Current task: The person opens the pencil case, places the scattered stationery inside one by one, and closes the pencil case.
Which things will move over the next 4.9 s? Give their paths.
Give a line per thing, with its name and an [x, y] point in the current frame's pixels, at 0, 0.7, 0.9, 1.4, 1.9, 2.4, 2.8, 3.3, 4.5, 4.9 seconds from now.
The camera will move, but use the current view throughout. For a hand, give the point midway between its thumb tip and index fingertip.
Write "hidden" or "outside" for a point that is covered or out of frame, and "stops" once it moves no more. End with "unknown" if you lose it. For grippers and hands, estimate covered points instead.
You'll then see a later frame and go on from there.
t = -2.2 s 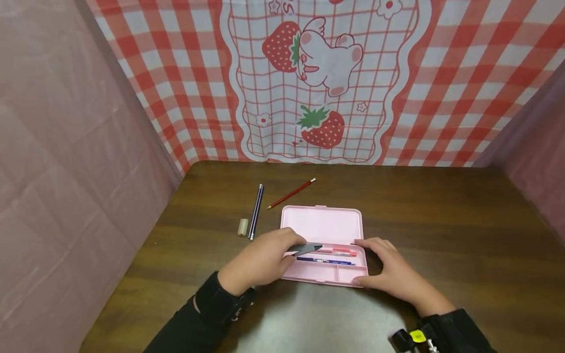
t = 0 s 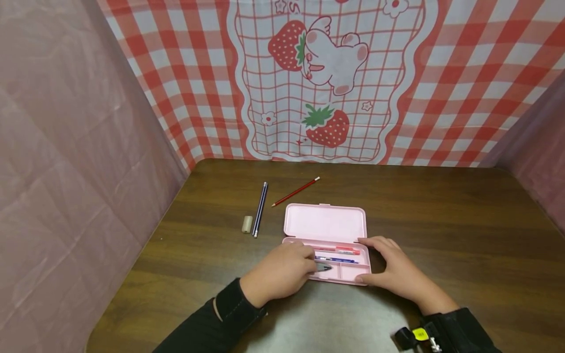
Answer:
left hand: [319, 271] [296, 232] [283, 219] [257, 208] [254, 220] [252, 222] [254, 220] [259, 213] [353, 256] [364, 269]

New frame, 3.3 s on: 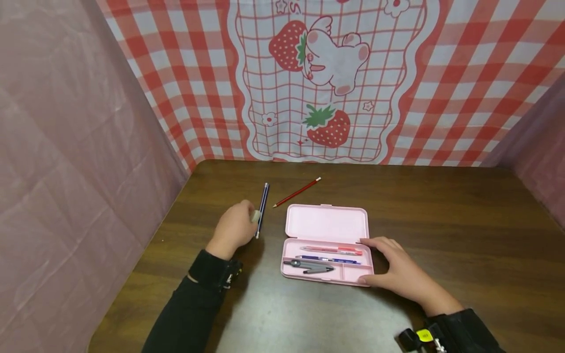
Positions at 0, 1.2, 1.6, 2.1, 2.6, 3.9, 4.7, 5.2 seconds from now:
beige eraser: [255, 216] hidden hidden hidden hidden [357, 274] stops
left hand: [260, 214] [355, 257] [366, 270] [366, 275] [366, 275] [264, 207] [263, 214] [264, 214]

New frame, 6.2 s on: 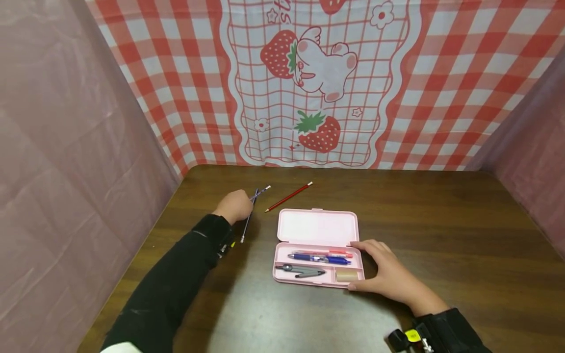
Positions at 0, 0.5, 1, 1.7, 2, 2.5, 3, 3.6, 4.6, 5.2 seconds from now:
blue striped pencil: [251, 200] [263, 194] [279, 193] [317, 232] [320, 244] [319, 258] [324, 261] [328, 262] [317, 261] [317, 261]
left hand: [253, 208] [268, 197] [282, 199] [319, 233] [322, 244] [320, 256] [322, 261] [323, 266] [276, 211] [258, 211]

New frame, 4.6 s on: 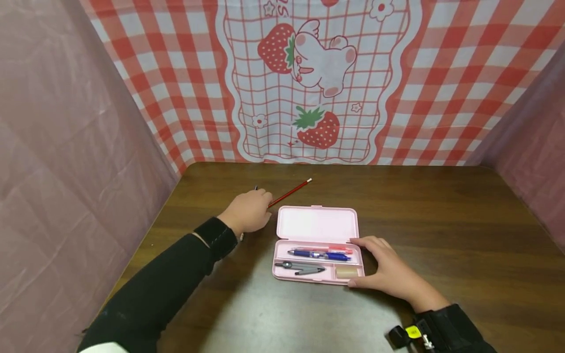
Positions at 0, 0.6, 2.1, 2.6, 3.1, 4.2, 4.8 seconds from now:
blue striped pencil: [256, 188] [249, 213] [244, 201] [244, 199] [269, 202] [300, 217] [321, 241]
left hand: [275, 209] [256, 209] [256, 202] [257, 200] [282, 202] [310, 219] [326, 245]

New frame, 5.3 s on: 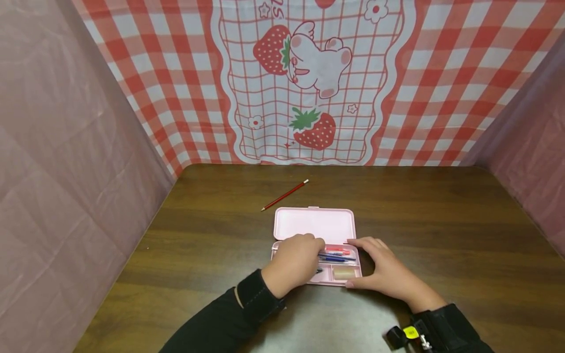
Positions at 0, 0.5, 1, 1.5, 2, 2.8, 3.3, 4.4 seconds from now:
left hand: [324, 252] [321, 253] [316, 253] [316, 259] [316, 264] [302, 206] [294, 189] [291, 199]

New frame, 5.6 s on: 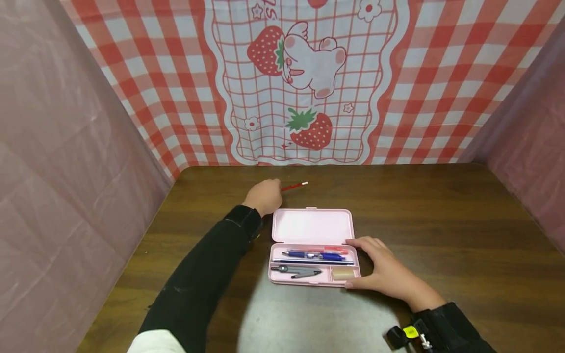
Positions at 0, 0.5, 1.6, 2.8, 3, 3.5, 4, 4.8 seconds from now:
red pencil: [282, 190] [289, 198] [299, 219] [319, 252] [319, 254] [319, 255] [318, 262] [313, 262]
left hand: [284, 191] [289, 203] [302, 221] [319, 251] [320, 253] [321, 255] [321, 258] [294, 226]

